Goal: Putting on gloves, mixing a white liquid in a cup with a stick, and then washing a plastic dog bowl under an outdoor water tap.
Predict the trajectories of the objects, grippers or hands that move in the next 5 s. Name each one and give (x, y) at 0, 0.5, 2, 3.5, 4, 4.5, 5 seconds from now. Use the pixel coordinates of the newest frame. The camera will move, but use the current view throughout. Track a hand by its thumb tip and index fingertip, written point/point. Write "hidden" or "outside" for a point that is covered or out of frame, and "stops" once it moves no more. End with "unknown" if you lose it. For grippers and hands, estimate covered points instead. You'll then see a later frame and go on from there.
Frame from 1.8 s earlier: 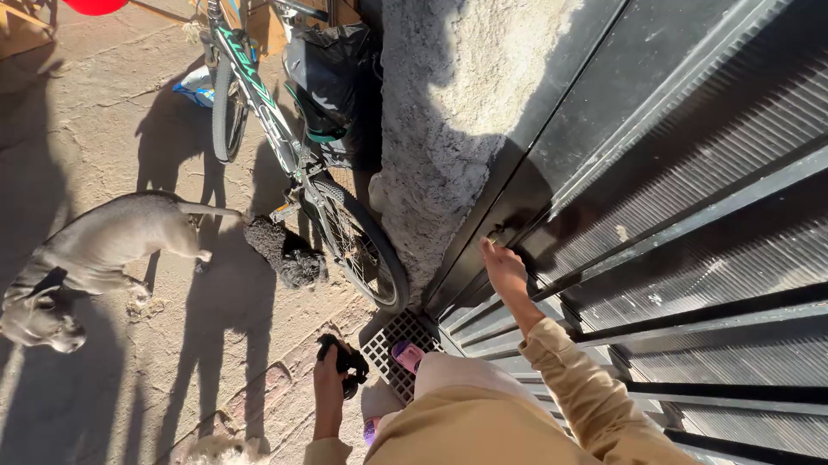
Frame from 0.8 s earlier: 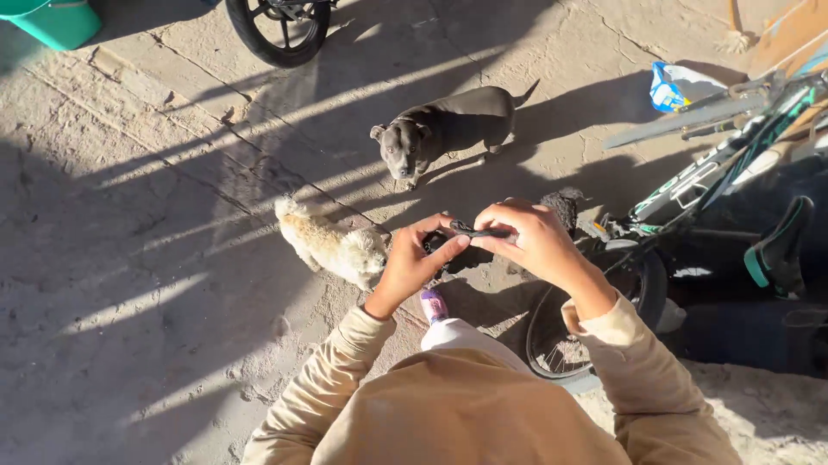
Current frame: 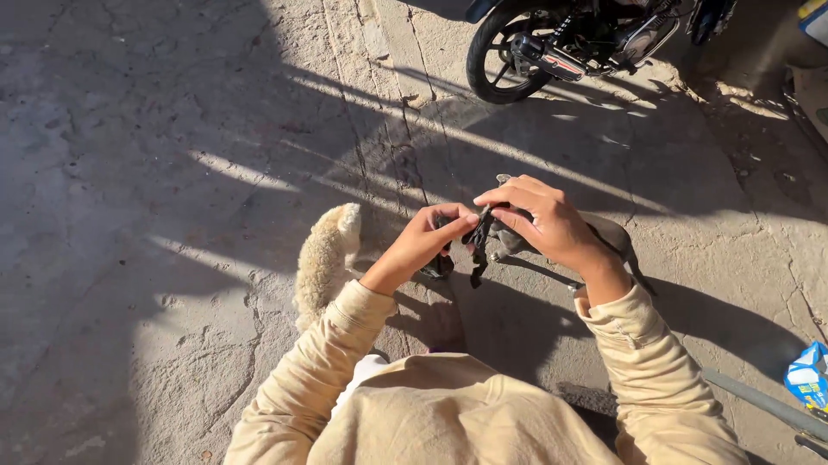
left hand: (474, 220)/(475, 236) (385, 203)/(397, 217) (428, 251)/(416, 250) (459, 254)/(453, 237) (485, 262)/(482, 255) (492, 256)/(486, 223) (506, 223)/(493, 215)
right hand: (495, 214)/(486, 200) (403, 234)/(395, 210) (422, 261)/(426, 253) (486, 234)/(462, 219) (511, 202)/(483, 189) (610, 183)/(579, 120) (565, 169)/(554, 141)

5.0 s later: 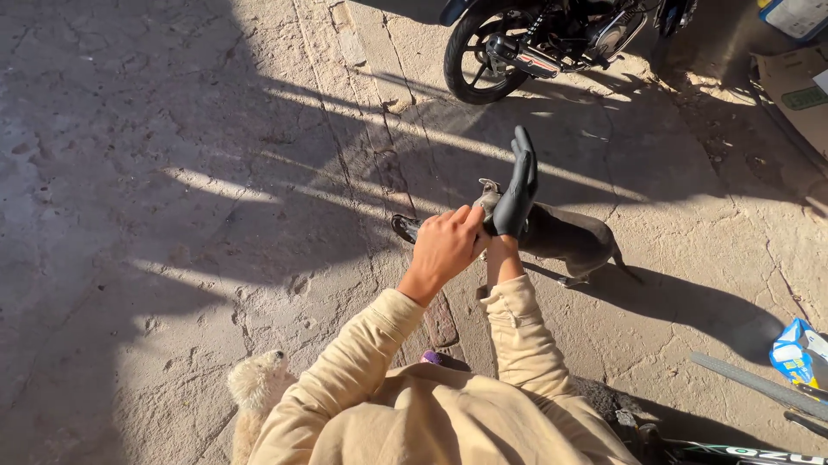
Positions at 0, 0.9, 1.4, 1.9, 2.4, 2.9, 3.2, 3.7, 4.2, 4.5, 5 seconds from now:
left hand: (484, 225)/(471, 218) (478, 260)/(481, 269) (509, 289)/(496, 299) (466, 234)/(473, 232) (414, 235)/(416, 188) (360, 253)/(370, 219) (376, 219)/(374, 221) (377, 223)/(374, 231) (384, 235)/(374, 219) (377, 229)/(371, 228) (374, 260)/(378, 242)
right hand: (538, 168)/(526, 140) (523, 172)/(465, 154) (517, 244)/(433, 232) (532, 242)/(492, 159) (419, 237)/(419, 219) (455, 213)/(451, 214) (441, 227)/(436, 220) (408, 216)/(398, 216) (398, 228)/(398, 221) (406, 237)/(404, 230) (393, 241)/(396, 235)

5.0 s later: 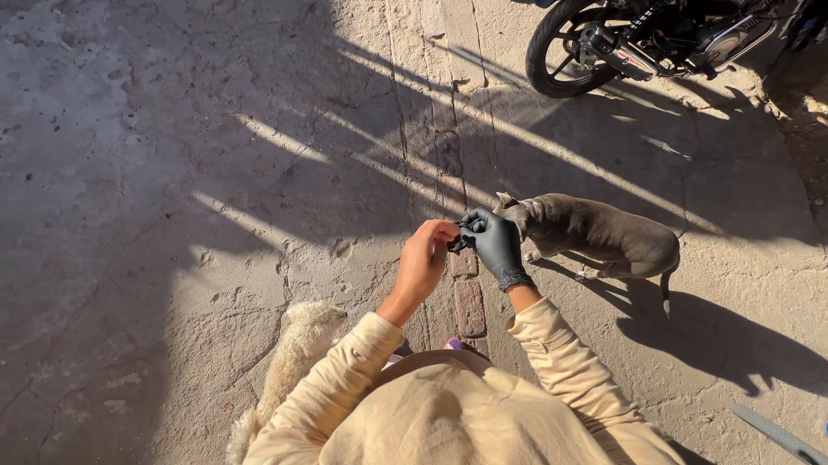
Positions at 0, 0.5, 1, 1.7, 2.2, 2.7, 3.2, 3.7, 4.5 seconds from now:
left hand: (443, 244)/(452, 227) (434, 256)/(445, 244) (403, 239)/(403, 221) (346, 190)/(353, 184) (333, 84)/(339, 83) outside outside outside outside
right hand: (460, 228)/(463, 222) (445, 235)/(445, 232) (416, 256)/(413, 248) (342, 208)/(340, 194) (335, 105)/(334, 94) outside outside outside outside

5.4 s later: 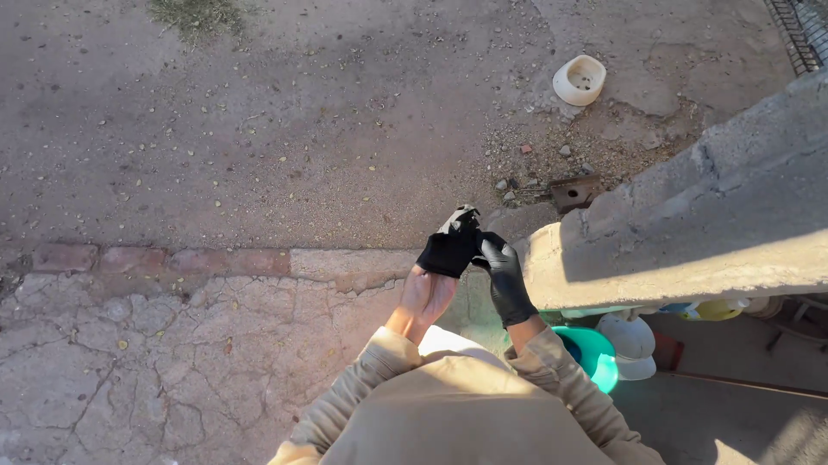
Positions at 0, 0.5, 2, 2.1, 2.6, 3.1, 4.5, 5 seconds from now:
left hand: (430, 244)/(451, 228) (434, 102)/(450, 92) outside outside outside outside outside outside
right hand: (486, 240)/(476, 233) (443, 130)/(446, 124) outside outside outside outside outside outside

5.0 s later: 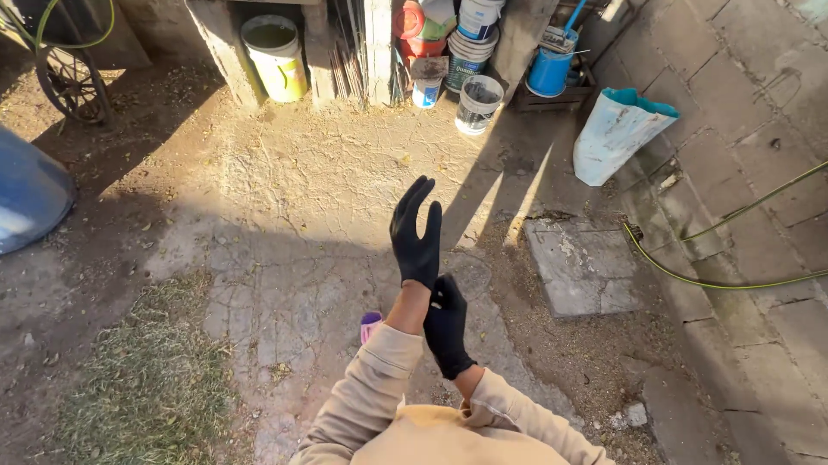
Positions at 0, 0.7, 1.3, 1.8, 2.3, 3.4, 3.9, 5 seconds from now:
thin stirring stick: hidden (581, 50) (581, 50) (581, 50) (581, 50) (585, 22) (628, 8) outside
left hand: (431, 205)/(420, 181) (442, 32)/(461, 36) outside outside outside (582, 20)/(582, 25) outside outside
right hand: (424, 299)/(431, 288) (416, 78)/(419, 68) (472, 6)/outside outside (519, 7)/(513, 11) (582, 43)/(579, 45) (621, 22)/(621, 23) outside

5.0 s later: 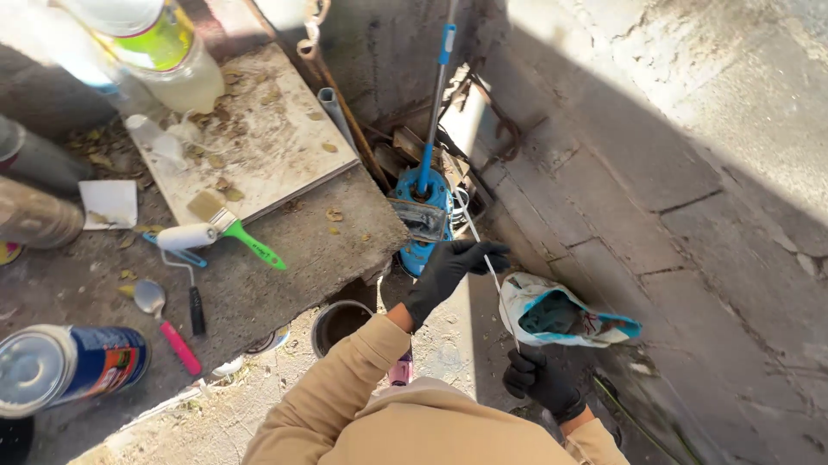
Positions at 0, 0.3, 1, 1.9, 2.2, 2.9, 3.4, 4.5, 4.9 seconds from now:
thin stirring stick: (489, 269) (437, 287) (305, 397) (309, 333) (308, 301) (290, 309) (188, 325) (183, 331) (205, 297)
round metal paint can lid: (30, 368) (30, 368) (30, 368) (30, 368) (30, 368) (30, 358) (35, 356) outside outside
left hand: (487, 247)/(503, 253) (323, 230)/(344, 219) outside (54, 396)/outside (84, 373)/outside (71, 377)/outside (77, 375)/outside outside outside
right hand: (525, 349)/(534, 370) (512, 339)/(527, 358) (334, 386)/(351, 386) (192, 402)/(219, 412) (228, 344)/(258, 354) (233, 340)/(249, 350) (137, 373)/(141, 317) (133, 350)/(136, 322) (120, 342)/(122, 340)

